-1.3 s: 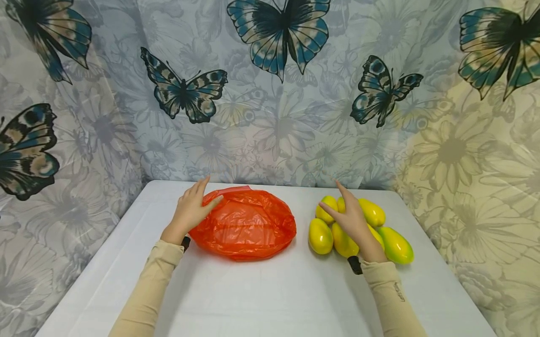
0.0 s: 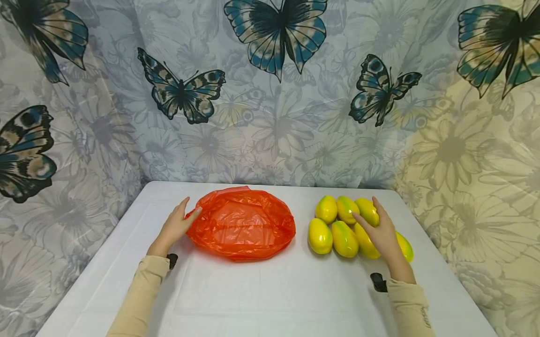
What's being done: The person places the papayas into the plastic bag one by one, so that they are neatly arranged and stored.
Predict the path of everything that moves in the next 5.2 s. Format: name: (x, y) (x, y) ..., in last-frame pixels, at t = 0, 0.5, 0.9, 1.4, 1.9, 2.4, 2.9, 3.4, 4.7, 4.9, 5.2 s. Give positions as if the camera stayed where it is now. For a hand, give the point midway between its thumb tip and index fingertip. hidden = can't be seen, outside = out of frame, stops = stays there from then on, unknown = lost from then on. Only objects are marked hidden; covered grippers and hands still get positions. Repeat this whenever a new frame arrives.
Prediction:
yellow papaya with green stripe: (404, 247) (404, 247) (404, 247) (404, 247) (404, 247) (404, 247) (393, 243) (393, 243) (402, 239) (401, 233) (397, 229)
right hand: (374, 204) (387, 211) (398, 216) (409, 224) (411, 229) unknown

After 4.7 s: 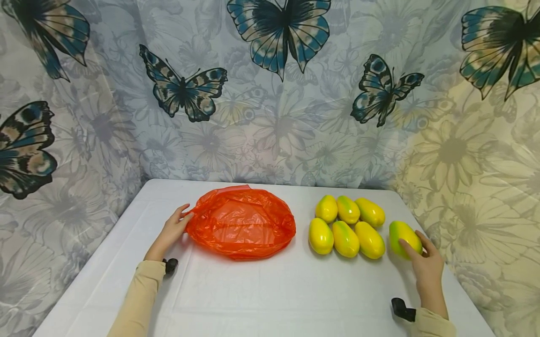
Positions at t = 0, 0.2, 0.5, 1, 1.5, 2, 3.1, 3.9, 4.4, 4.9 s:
yellow papaya with green stripe: (405, 240) (404, 234) (400, 230) (387, 223) (366, 213) (344, 207) (306, 204) (287, 203) (272, 204) (260, 206)
right hand: (419, 234) (418, 230) (413, 225) (401, 218) (381, 206) (357, 201) (316, 199) (297, 199) (281, 199) (269, 202)

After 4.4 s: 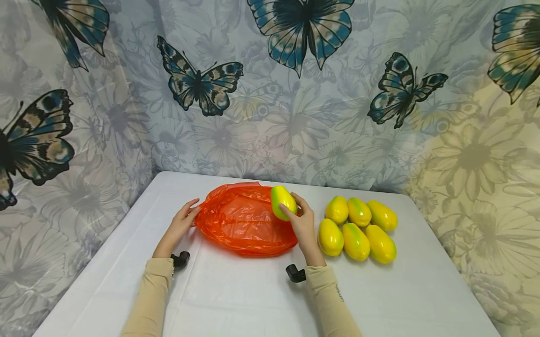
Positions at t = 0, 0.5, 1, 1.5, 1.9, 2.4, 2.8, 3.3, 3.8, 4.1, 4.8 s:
yellow papaya with green stripe: (284, 203) (271, 205) (262, 204) (253, 204) (246, 207) (237, 209) (230, 213) (225, 215) (222, 217) (220, 219) (217, 219)
right hand: (293, 199) (280, 201) (270, 200) (260, 200) (253, 202) (244, 204) (237, 208) (231, 209) (227, 211) (225, 213) (224, 215)

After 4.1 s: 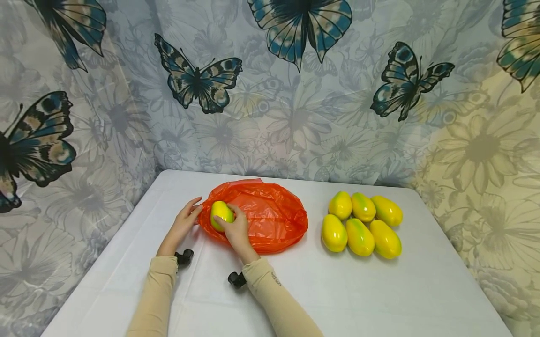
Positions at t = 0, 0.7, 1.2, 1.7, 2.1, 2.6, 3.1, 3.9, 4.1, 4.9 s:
right hand: (227, 211) (226, 213) (228, 213) (234, 208) (243, 206) (255, 202) (268, 198) (286, 195) (293, 195) (320, 190)

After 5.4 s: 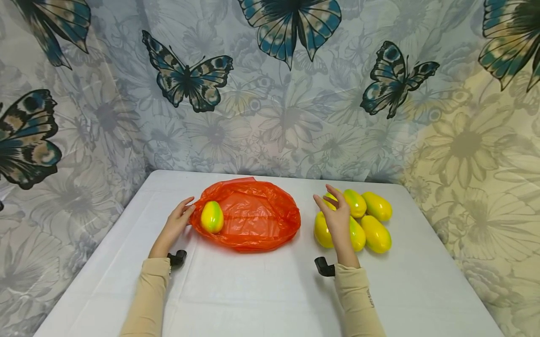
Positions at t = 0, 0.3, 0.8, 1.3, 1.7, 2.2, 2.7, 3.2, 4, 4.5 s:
right hand: (328, 191) (335, 192) (348, 197) (357, 200) (365, 203) (374, 205) (386, 208) (397, 212) (397, 224) (393, 226)

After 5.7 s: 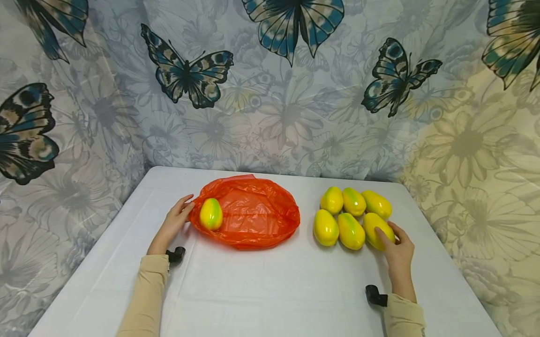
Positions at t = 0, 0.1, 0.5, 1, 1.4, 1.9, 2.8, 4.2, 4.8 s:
yellow papaya: (379, 231) (380, 230) (381, 227) (379, 223) (372, 217) (366, 212) (346, 205) (323, 201) (311, 200)
right hand: (394, 224) (395, 224) (396, 221) (395, 217) (388, 211) (381, 206) (361, 198) (336, 195) (323, 194)

